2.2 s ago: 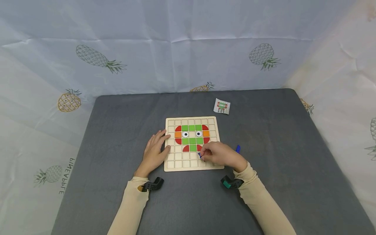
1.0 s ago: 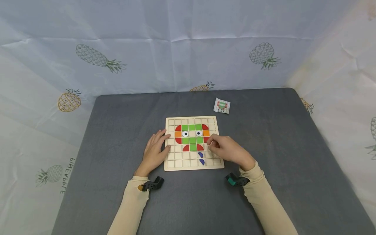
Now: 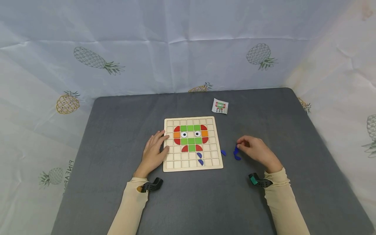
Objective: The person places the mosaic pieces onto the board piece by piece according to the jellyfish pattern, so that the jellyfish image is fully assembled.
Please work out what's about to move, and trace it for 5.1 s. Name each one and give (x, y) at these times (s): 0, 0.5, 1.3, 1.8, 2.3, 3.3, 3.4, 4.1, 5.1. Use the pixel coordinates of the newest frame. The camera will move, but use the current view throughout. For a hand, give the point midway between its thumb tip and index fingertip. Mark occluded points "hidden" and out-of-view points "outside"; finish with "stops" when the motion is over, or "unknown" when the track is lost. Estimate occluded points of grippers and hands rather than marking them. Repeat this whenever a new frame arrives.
blue half-circle mosaic piece: (237, 149) (237, 147) (214, 140) (195, 147) (191, 154) stops
right hand: (239, 146) (237, 148) (215, 142) (195, 150) (190, 156) (196, 146) (198, 145) (221, 144) (224, 155)

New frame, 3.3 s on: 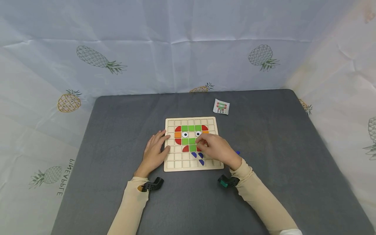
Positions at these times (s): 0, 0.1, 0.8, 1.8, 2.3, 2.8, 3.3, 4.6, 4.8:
blue half-circle mosaic piece: (224, 153) (224, 153) (224, 153) (225, 153) (223, 144) (212, 142) (198, 151) (193, 164) (193, 164)
right hand: (197, 146) (199, 145) (223, 145) (225, 155) (223, 146) (212, 144) (197, 153) (193, 157) (193, 158)

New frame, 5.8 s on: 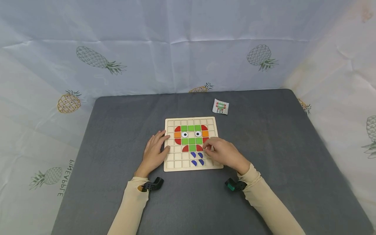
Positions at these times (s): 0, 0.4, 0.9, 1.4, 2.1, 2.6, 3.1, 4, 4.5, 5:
blue half-circle mosaic piece: (237, 153) (237, 153) (237, 153) (236, 153) (233, 139) (213, 141) (195, 145) (185, 154) stops
right hand: (204, 152) (223, 147) (238, 150) (237, 155) (234, 141) (213, 143) (194, 146) (184, 156) (188, 154) (209, 148)

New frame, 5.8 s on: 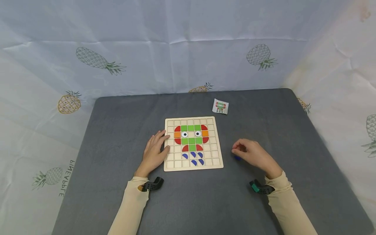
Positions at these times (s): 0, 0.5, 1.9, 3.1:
blue half-circle mosaic piece: (237, 158) (237, 158) (195, 150) (184, 162)
right hand: (234, 153) (237, 159) (194, 152) (186, 165)

